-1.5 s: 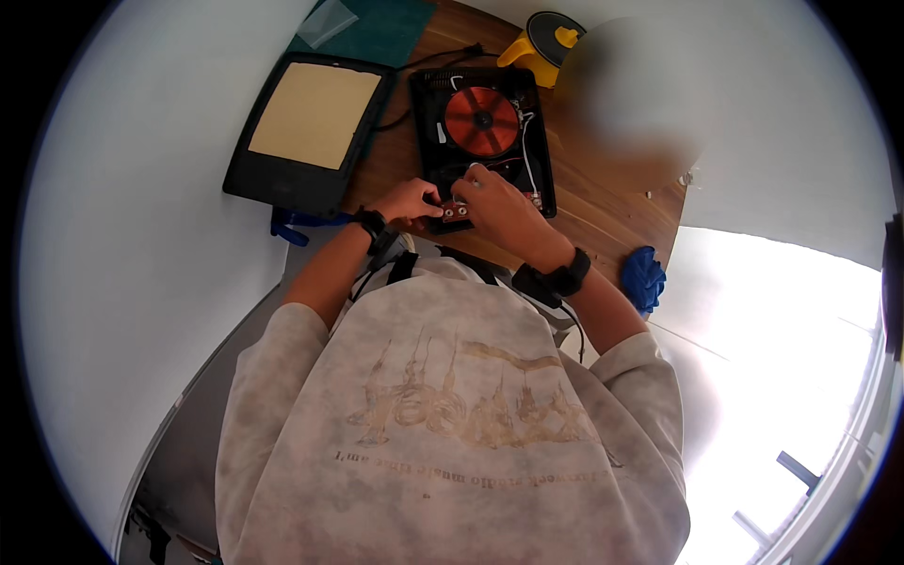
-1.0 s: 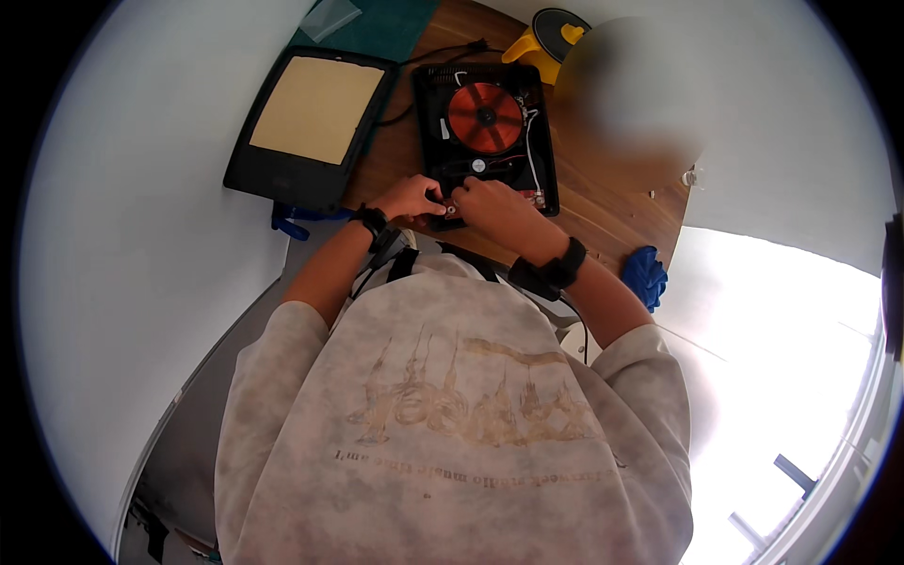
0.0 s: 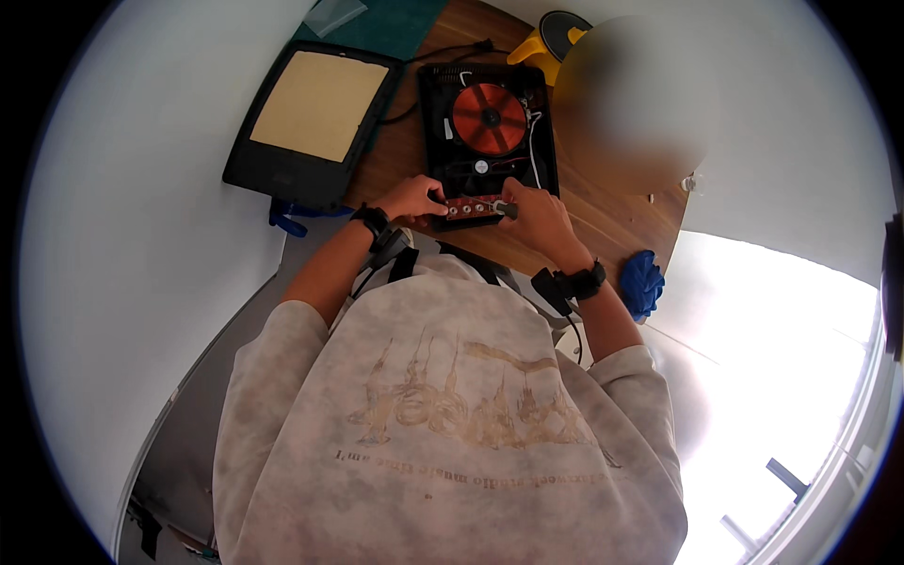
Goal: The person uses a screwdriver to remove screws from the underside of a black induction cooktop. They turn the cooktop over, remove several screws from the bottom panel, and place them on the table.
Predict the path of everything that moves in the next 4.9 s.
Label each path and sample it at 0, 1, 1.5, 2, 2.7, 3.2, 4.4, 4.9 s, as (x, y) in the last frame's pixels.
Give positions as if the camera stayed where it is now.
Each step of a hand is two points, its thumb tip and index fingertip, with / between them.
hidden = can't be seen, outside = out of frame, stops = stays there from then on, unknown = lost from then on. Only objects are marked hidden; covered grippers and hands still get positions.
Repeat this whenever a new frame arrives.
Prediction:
screwdriver with gray and white handle: (501, 209) (495, 204) hidden hidden (502, 208) (492, 209) (476, 210) (467, 210)
right hand: (503, 219)/(510, 199) (490, 208)/(492, 201) (477, 210)/(475, 205) (473, 219)/(481, 227) (503, 212)/(502, 199) (497, 216)/(486, 201) (482, 222)/(472, 200) (475, 225)/(463, 204)

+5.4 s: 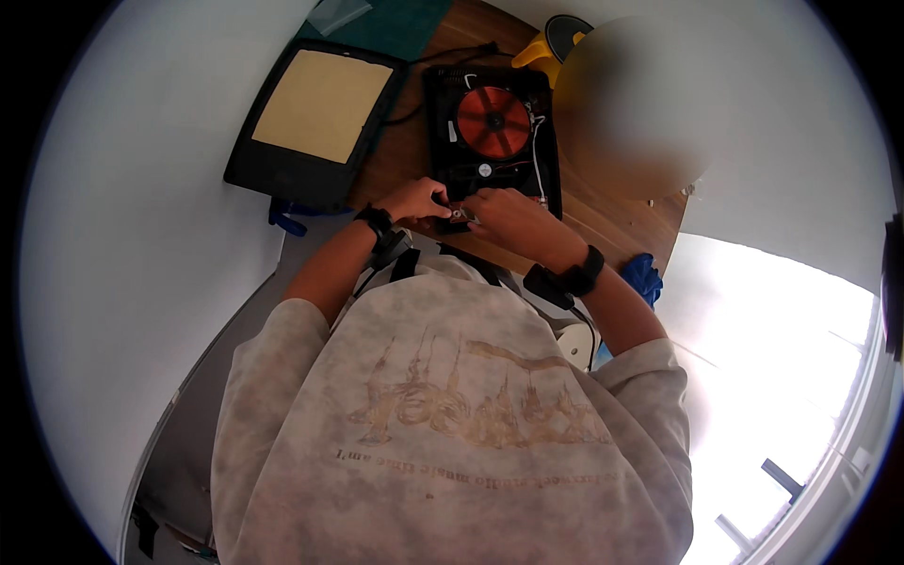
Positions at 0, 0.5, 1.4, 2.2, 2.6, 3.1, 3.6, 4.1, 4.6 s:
screwdriver with gray and white handle: (468, 216) (482, 215) (505, 214) (501, 214) (493, 212) (491, 210) (473, 211) (511, 208) (530, 204)
right hand: (473, 231)/(468, 214) (454, 212)/(483, 209) (502, 222)/(508, 210) (500, 225)/(501, 208) (499, 224)/(498, 195) (507, 220)/(500, 206) (467, 218)/(485, 226) (519, 202)/(537, 210) (550, 212)/(551, 230)

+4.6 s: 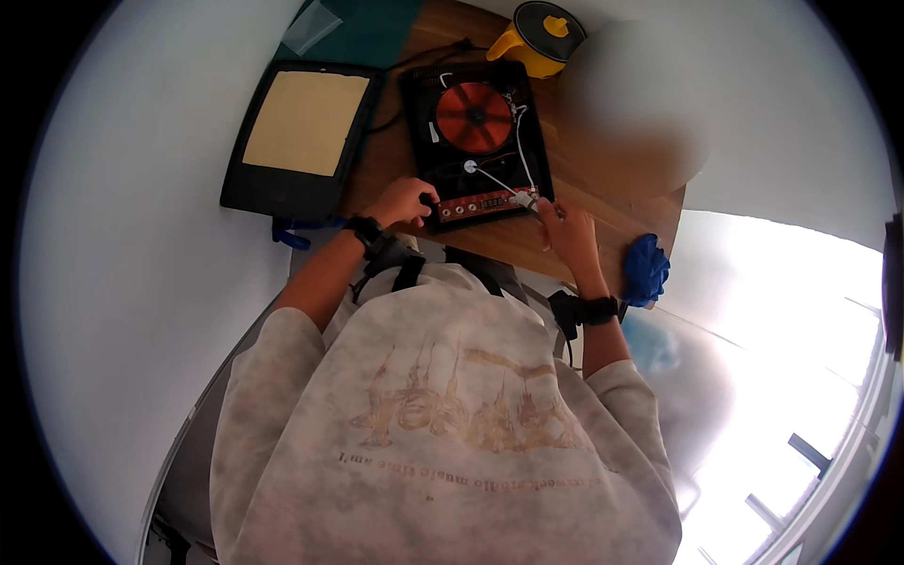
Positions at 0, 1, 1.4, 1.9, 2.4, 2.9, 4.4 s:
cooktop top cover with blue ring: (299, 138) (299, 138) (299, 138) (299, 138) (300, 136) (294, 129) (376, 92)
screwdriver with gray and white handle: (517, 195) (580, 215) (593, 207) (582, 189) (582, 192) (579, 192) (598, 185)
left hand: (428, 212)/(435, 204) (423, 226)/(415, 214) (417, 225)/(412, 218) (403, 203)/(400, 201) (333, 198)/(310, 173) (315, 185)/(303, 159) (261, 162)/(259, 139)
right hand: (538, 201)/(543, 219) (576, 231)/(571, 233) (585, 221)/(587, 225) (575, 206)/(580, 204) (572, 208)/(583, 205) (571, 210)/(579, 204) (533, 145)/(524, 131)

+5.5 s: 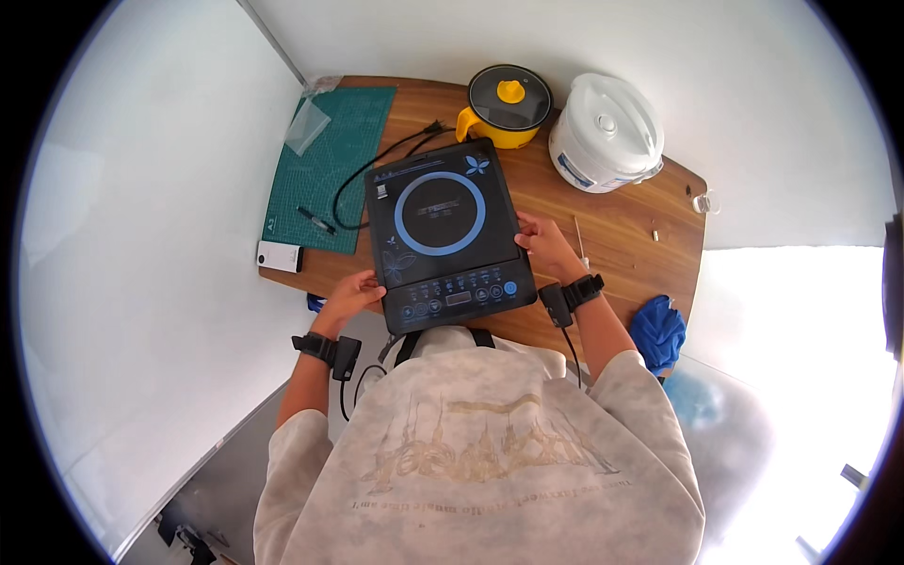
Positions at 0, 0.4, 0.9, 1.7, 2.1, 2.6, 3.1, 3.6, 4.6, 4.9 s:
cooktop top cover with blue ring: (448, 233) (454, 230) (452, 228) (452, 227) (453, 228) (454, 228) (448, 238) (445, 238) (444, 254) (456, 264)
left hand: (385, 289)/(389, 275) (392, 287)/(397, 279) (394, 285)/(399, 277) (398, 280)/(396, 279) (399, 278)/(396, 279) (396, 277)/(388, 274) (390, 278)/(390, 274) (384, 271)/(375, 236) (390, 281)/(384, 262) (398, 269)/(395, 258)
right hand: (517, 239)/(511, 213) (519, 238)/(518, 210) (519, 237)/(519, 212) (517, 234)/(520, 220) (517, 233)/(523, 230) (516, 230)/(521, 232) (512, 252)/(515, 256) (509, 262)/(508, 274) (491, 301)/(493, 294) (514, 297)/(501, 305)

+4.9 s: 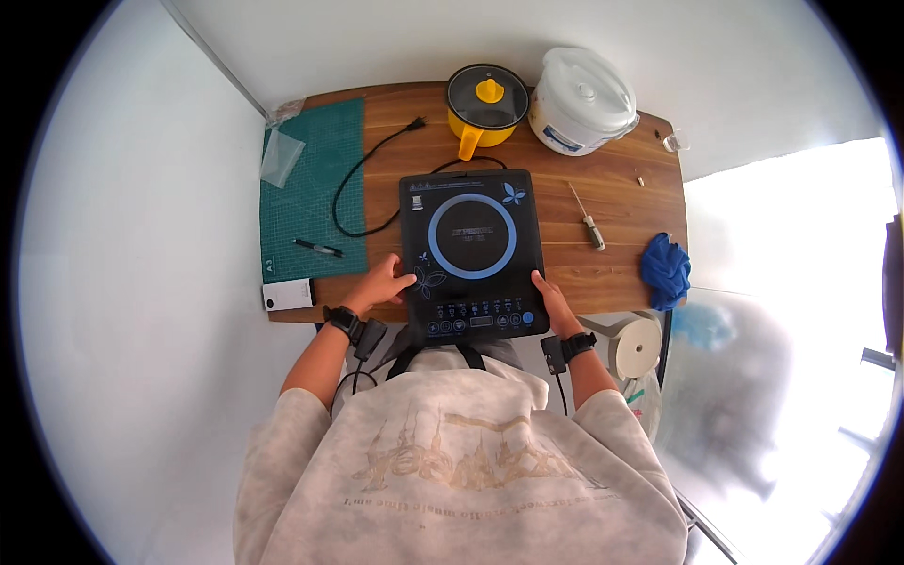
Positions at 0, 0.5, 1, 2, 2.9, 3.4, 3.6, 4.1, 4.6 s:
black induction cooktop base: hidden hidden (554, 247) (467, 256) (438, 240) (433, 246) (433, 252) (440, 258) (460, 255)
cooktop top cover with blue ring: (473, 254) (506, 267) (508, 269) hidden hidden hidden hidden hidden hidden
left hand: (412, 275)/(404, 266) (440, 287)/(439, 283) (482, 265)/(483, 259) (446, 265)/(458, 266) (386, 225)/(373, 217) (395, 245)/(389, 233) (389, 247)/(379, 234) (397, 251)/(388, 231) (422, 229)/(411, 217)
right hand: (533, 270)/(519, 281) (564, 304)/(558, 297) (547, 331)/(570, 316) (494, 351)/(503, 312) (498, 298)/(518, 272) (490, 288)/(516, 267) (494, 292)/(511, 271) (497, 294)/(511, 282) (508, 278)/(521, 272)

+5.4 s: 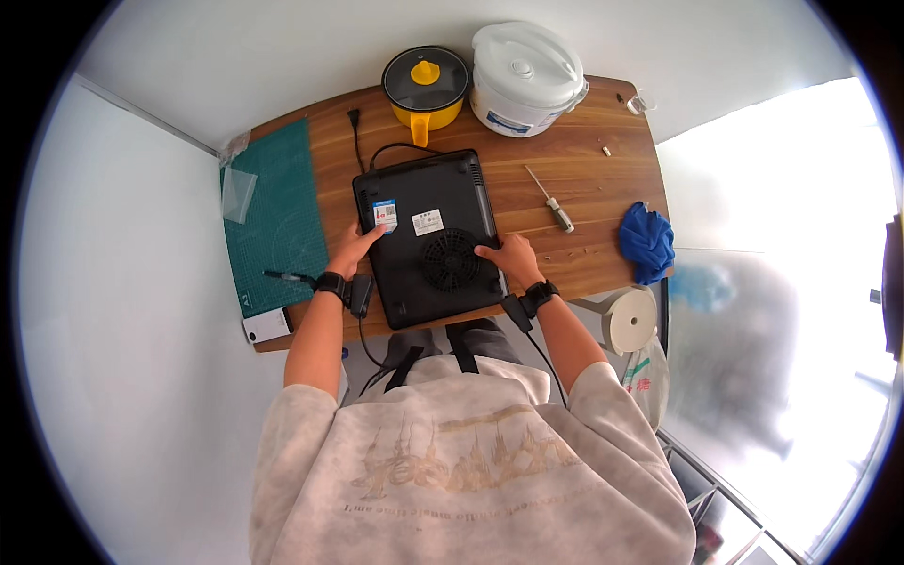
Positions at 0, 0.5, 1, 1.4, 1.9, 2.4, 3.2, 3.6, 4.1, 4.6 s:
left hand: (385, 227)/(377, 219) (378, 246)/(362, 245) (380, 293)/(365, 288) (377, 300)/(370, 298) (378, 294)/(374, 296) (377, 293)/(374, 296) (380, 292)/(375, 297) (383, 303)/(372, 307) (386, 309)/(375, 303) (383, 295)/(367, 297)
right hand: (475, 253)/(498, 250) (512, 263)/(518, 255) (548, 265)/(552, 259) (536, 256)/(537, 254) (506, 295)/(508, 292) (501, 295)/(506, 293) (502, 300)/(511, 296) (506, 307)/(517, 300) (516, 309)/(525, 298) (513, 296)/(523, 291)

